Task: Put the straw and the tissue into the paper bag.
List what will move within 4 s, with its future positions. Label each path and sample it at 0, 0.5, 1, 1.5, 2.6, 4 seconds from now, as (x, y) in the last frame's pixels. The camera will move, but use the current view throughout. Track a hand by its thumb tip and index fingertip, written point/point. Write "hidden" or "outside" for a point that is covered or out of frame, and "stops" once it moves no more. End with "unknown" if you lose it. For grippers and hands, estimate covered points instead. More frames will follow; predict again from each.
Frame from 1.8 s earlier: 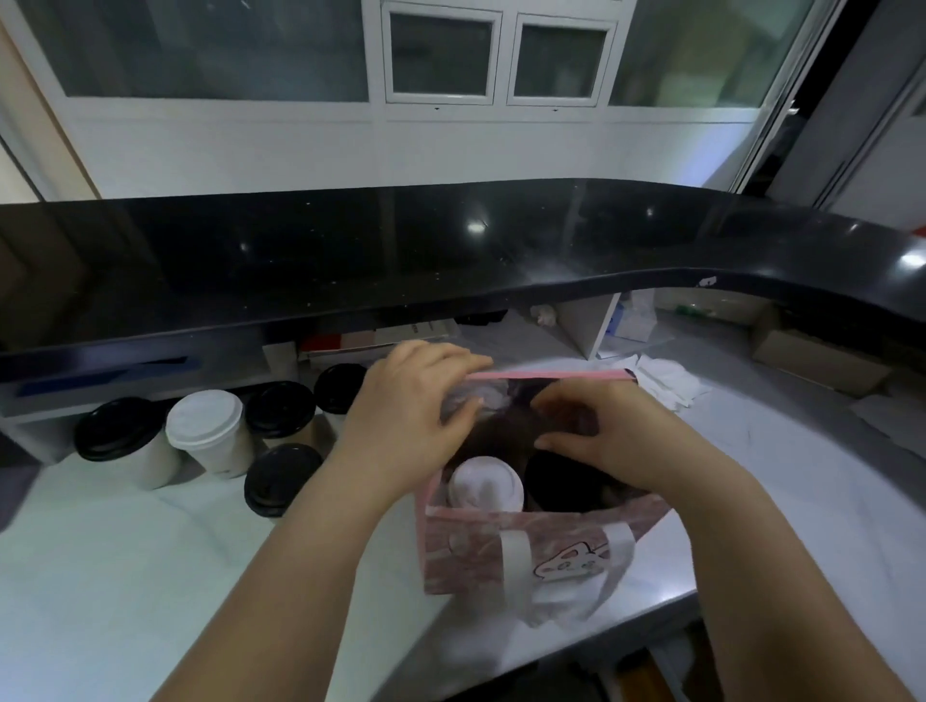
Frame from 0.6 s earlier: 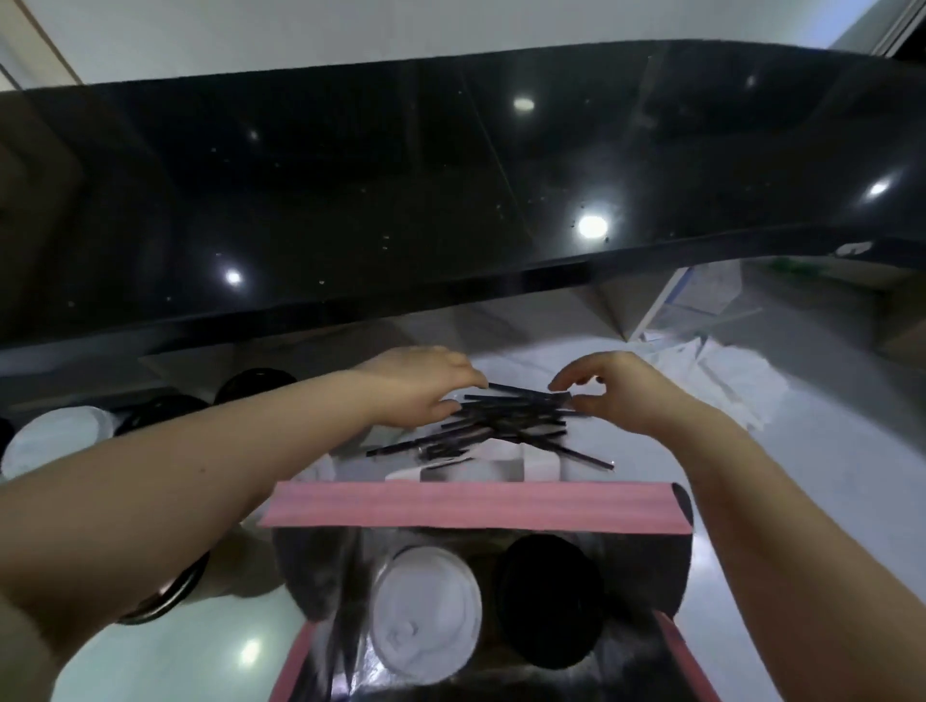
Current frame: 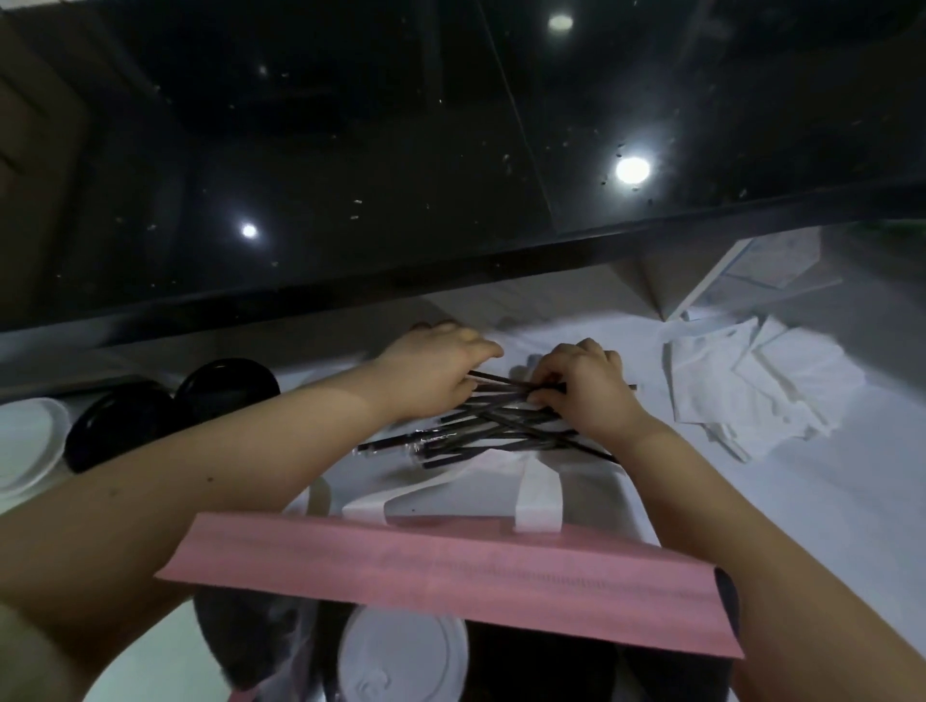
wrapped black straws: (524, 384) (542, 385) (519, 352) outside hidden hidden
left hand: (476, 373)/(503, 340) (450, 395)/(483, 365) (233, 416)/(281, 353) outside outside (774, 498)/(767, 438)
right hand: (531, 392)/(533, 380) (572, 394)/(574, 391) (592, 418)/(604, 422) outside outside/(434, 651) (880, 504)/(861, 461)

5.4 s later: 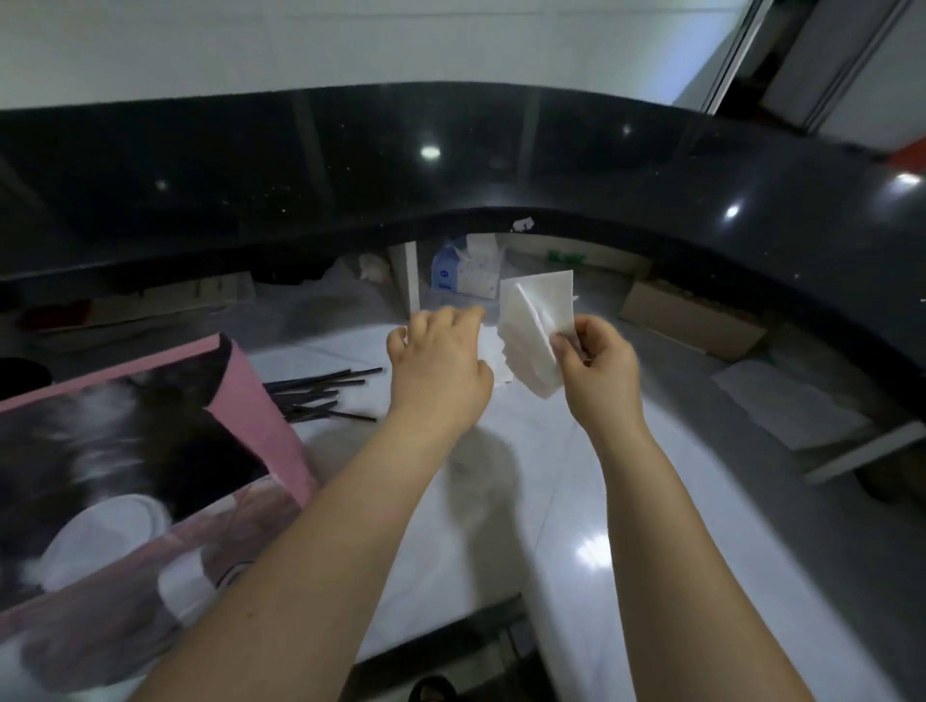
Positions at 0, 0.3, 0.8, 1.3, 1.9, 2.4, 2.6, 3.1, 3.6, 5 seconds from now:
pink cat-print bag: (145, 507) (145, 507) (145, 507) (145, 507) (145, 507) (145, 507) (175, 519) (205, 486) (216, 498) (251, 478)
white tissues: (537, 330) (481, 301) (99, 262) outside (112, 485) (112, 485) (112, 485) hidden hidden hidden
left hand: (472, 357)/(475, 307) (392, 330)/(400, 273) (22, 400)/(12, 328) outside outside outside outside (15, 558)/(16, 532) (49, 643)/(30, 623) (74, 644)/(50, 656)
right hand: (557, 334)/(554, 334) (509, 303)/(502, 300) (196, 267)/(148, 266) (44, 404)/(18, 415) (98, 408)/(57, 394) (289, 409)/(249, 381) (244, 541)/(265, 458) (271, 504)/(257, 508) (284, 584)/(282, 567) (309, 601)/(315, 597)

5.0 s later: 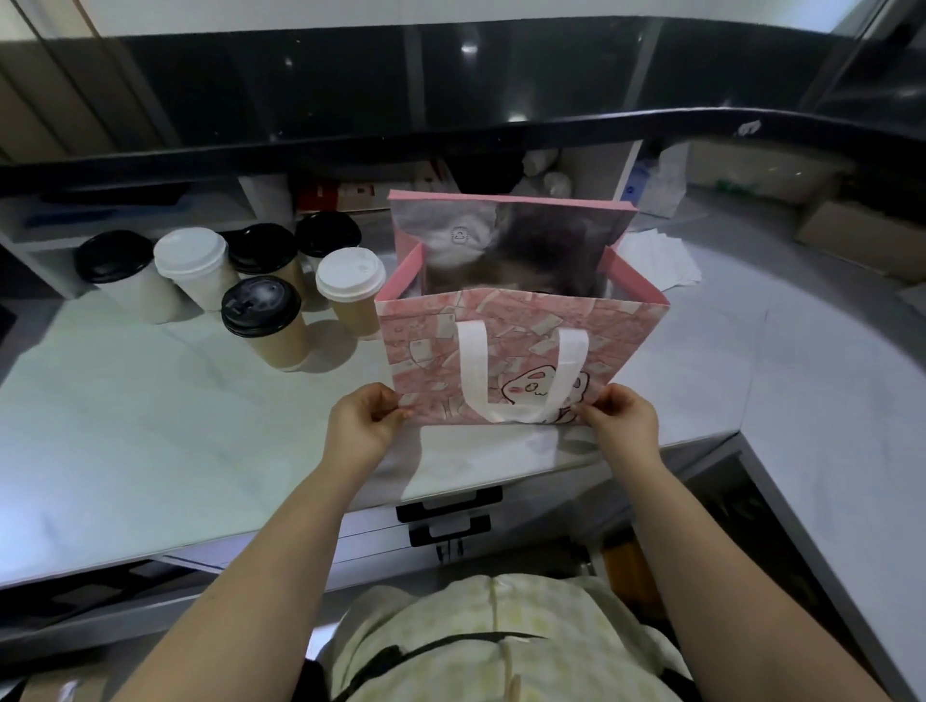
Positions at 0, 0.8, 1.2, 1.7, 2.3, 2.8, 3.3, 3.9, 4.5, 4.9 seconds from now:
pink cat-print bag: (509, 321) (499, 320) (497, 313) (498, 311) (491, 308) (490, 315) (497, 321) (491, 327) (497, 329) (499, 331)
left hand: (403, 414)/(397, 414) (421, 282)/(419, 268) (424, 279)/(421, 264) (426, 253)/(417, 235) (414, 252)/(374, 234) (400, 259)/(407, 242) (483, 237)/(500, 240) (423, 233)/(428, 235) (398, 247)/(416, 239) (421, 398)/(401, 368)
right hand: (574, 408)/(582, 403) (605, 268)/(602, 272) (593, 251)/(606, 259) (593, 238)/(599, 238) (583, 233)/(607, 215) (589, 257)/(581, 236) (519, 241)/(512, 240) (590, 248)/(576, 240) (623, 262)/(600, 246) (579, 399)/(593, 370)

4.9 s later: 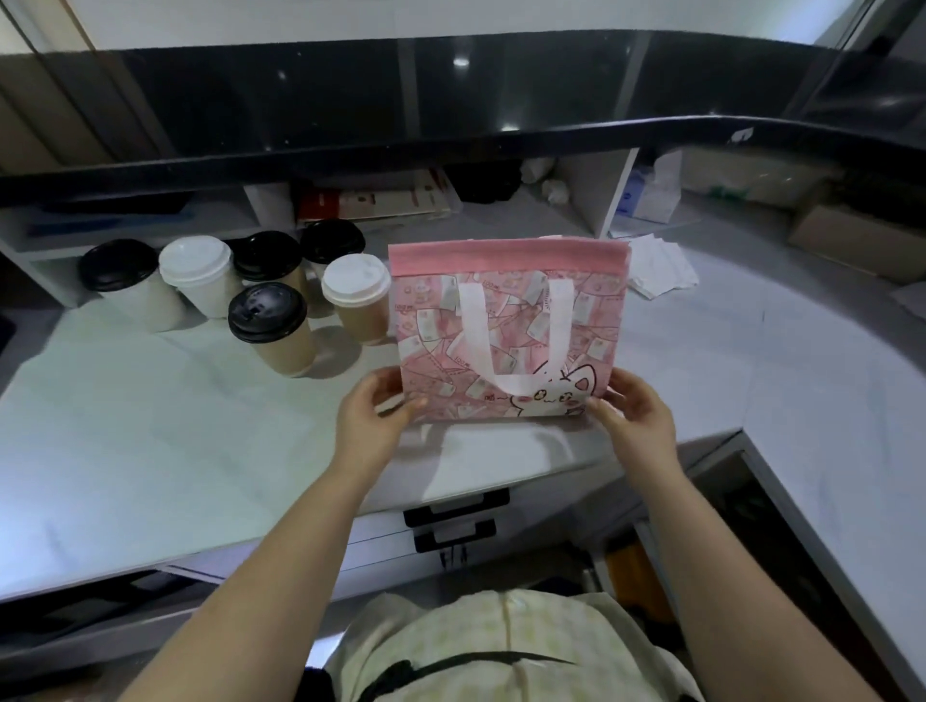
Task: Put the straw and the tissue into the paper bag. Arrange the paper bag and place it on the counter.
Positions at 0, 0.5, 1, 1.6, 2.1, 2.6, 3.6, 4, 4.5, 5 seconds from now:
pink cat-print bag: (506, 333) (510, 332) (511, 300) (680, 221) outside hidden hidden hidden hidden hidden
left hand: (429, 401)/(409, 371) (412, 403)/(407, 409) (412, 358)/(409, 351) (550, 254)/(550, 245) outside unknown
right hand: (585, 400)/(599, 371) (581, 403)/(585, 400) (596, 373)/(599, 363) (786, 331)/(801, 310) outside unknown

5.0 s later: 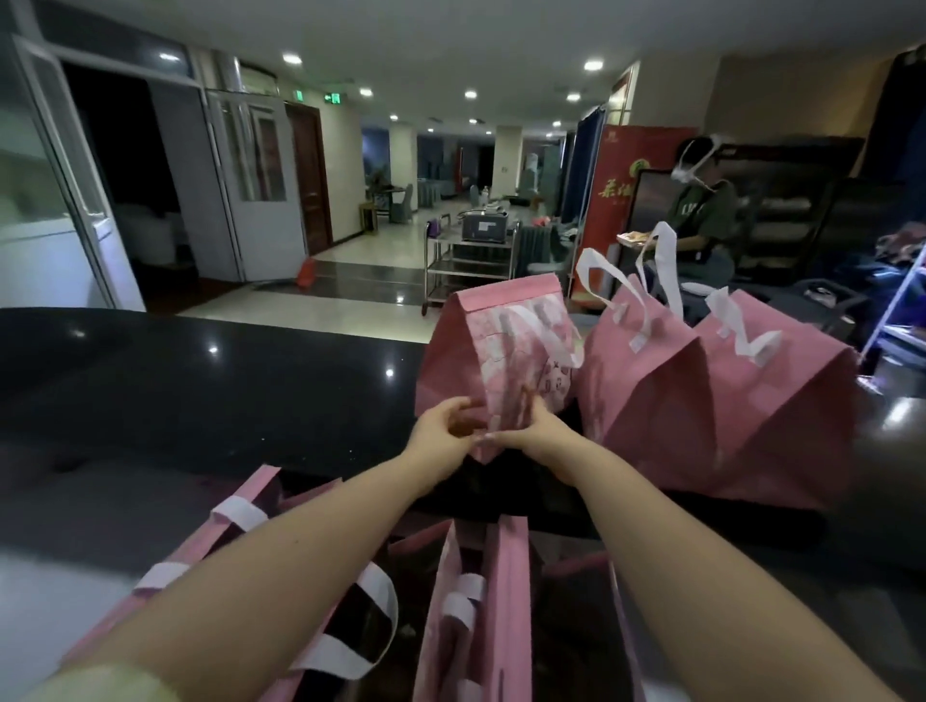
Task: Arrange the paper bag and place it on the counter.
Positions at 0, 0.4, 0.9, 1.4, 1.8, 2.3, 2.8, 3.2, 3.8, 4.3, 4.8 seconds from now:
pink cat-print bag: (496, 362) (498, 363) (516, 374) (517, 375) (534, 372) (529, 374) (529, 374) (529, 374) (529, 374) hidden hidden
pink cat-print bag: (217, 557) (217, 557) (217, 557) (217, 557) (217, 557) (217, 557) (217, 557) (198, 665) (214, 642) (15, 672) outside
left hand: (478, 440)/(477, 405) (455, 386)/(425, 356) (494, 396)/(478, 382) (468, 423)/(460, 420) (480, 421)/(482, 416) (463, 425)/(473, 409) (272, 486)/(288, 461) (141, 640)/(145, 624) (134, 699)/(131, 696) outside outside
right hand: (482, 435)/(528, 383) (488, 410)/(537, 387) (535, 395)/(548, 389) (556, 429)/(555, 420) (589, 432)/(582, 419) (502, 440)/(497, 420) (351, 474)/(343, 447) (333, 508)/(299, 505) (319, 497)/(284, 502) (106, 527)/(77, 533) outside

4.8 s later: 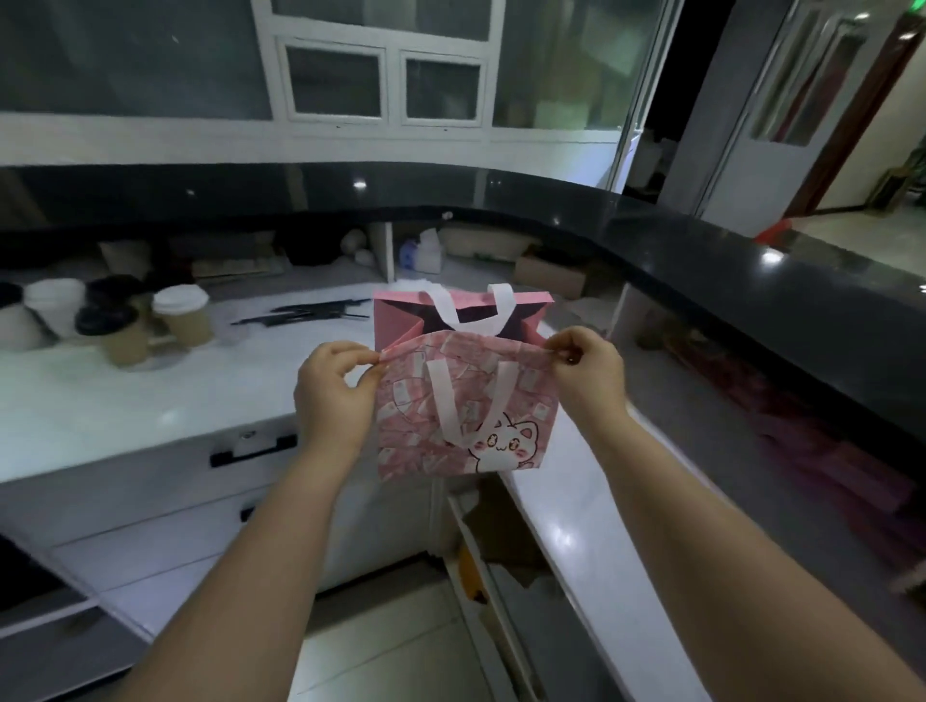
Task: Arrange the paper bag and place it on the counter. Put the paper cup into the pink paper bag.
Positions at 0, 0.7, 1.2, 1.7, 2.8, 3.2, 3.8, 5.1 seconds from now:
pink cat-print bag: (466, 388) (308, 319) (296, 308) (317, 318) (317, 318) (317, 318) (317, 318) (305, 314)
brown paper cup with black lid: (116, 333) (116, 333) (116, 333) hidden (94, 314) (158, 206) (274, 185) (292, 302)
left hand: (385, 364)/(381, 359) (220, 298)/(213, 285) (215, 275)/(204, 262) (146, 259)/(145, 251) (34, 318)/(28, 304) (106, 210)/(104, 186) (246, 243)/(249, 232) (256, 292)/(244, 224)
right hand: (561, 359)/(543, 349) (370, 287)/(355, 273) (328, 233)/(328, 230) (203, 248)/(190, 236) (69, 316)/(64, 278) (136, 213)/(125, 165) (263, 184)/(251, 144) (287, 298)/(261, 263)

